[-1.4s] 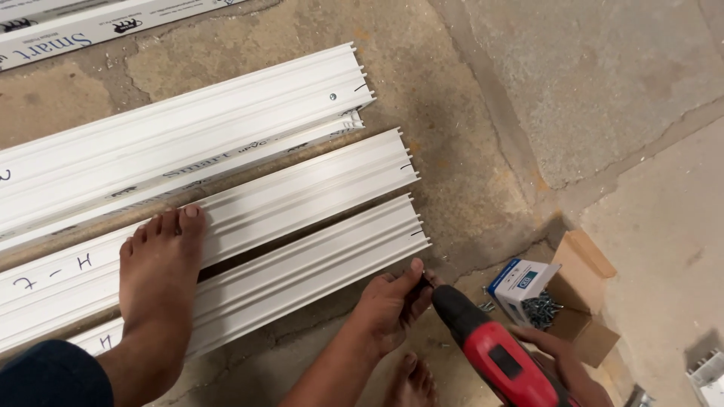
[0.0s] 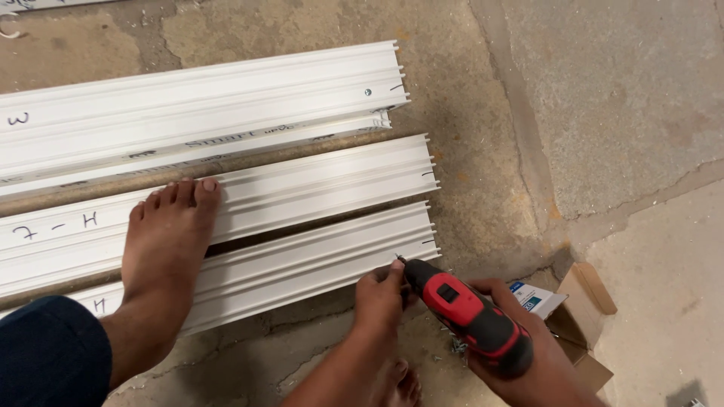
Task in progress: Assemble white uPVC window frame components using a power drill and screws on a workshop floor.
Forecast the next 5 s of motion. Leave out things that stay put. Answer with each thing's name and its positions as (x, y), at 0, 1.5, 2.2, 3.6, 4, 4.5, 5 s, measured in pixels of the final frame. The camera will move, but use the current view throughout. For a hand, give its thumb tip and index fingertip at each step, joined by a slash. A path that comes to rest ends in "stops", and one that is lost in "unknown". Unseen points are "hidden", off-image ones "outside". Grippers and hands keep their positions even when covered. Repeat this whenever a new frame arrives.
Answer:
red and black cordless drill: (466, 311) (461, 271) (472, 264) (571, 295) (562, 314) (558, 320) (560, 307)
small silver screw: (398, 258) hidden hidden (465, 401) stops
left hand: (398, 259)/(406, 271) (487, 255)/(487, 232) (497, 254)/(485, 226) (427, 321)/(428, 315) (411, 305)/(418, 296) (411, 297)/(422, 302) (407, 290)/(418, 296)
right hand: (467, 350)/(468, 282) (473, 293)/(470, 278) (477, 288)/(454, 253) (582, 368)/(555, 299) (570, 379)/(553, 323) (570, 387)/(549, 332) (577, 374)/(548, 320)

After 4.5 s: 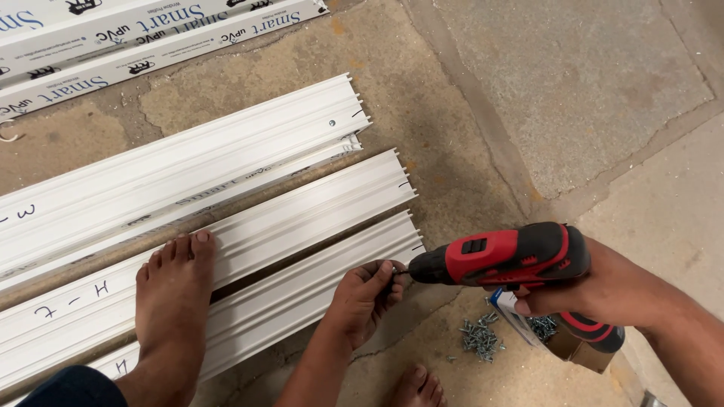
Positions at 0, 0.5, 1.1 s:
red and black cordless drill: (503, 257) (508, 247) (449, 227)
small silver screw: (395, 271) (395, 263) (379, 218)
left hand: (388, 261)/(400, 266) (385, 256)/(396, 262) (373, 215)/(383, 219)
right hand: (517, 308)/(500, 269) (526, 300)/(502, 261) (454, 269)/(459, 249)

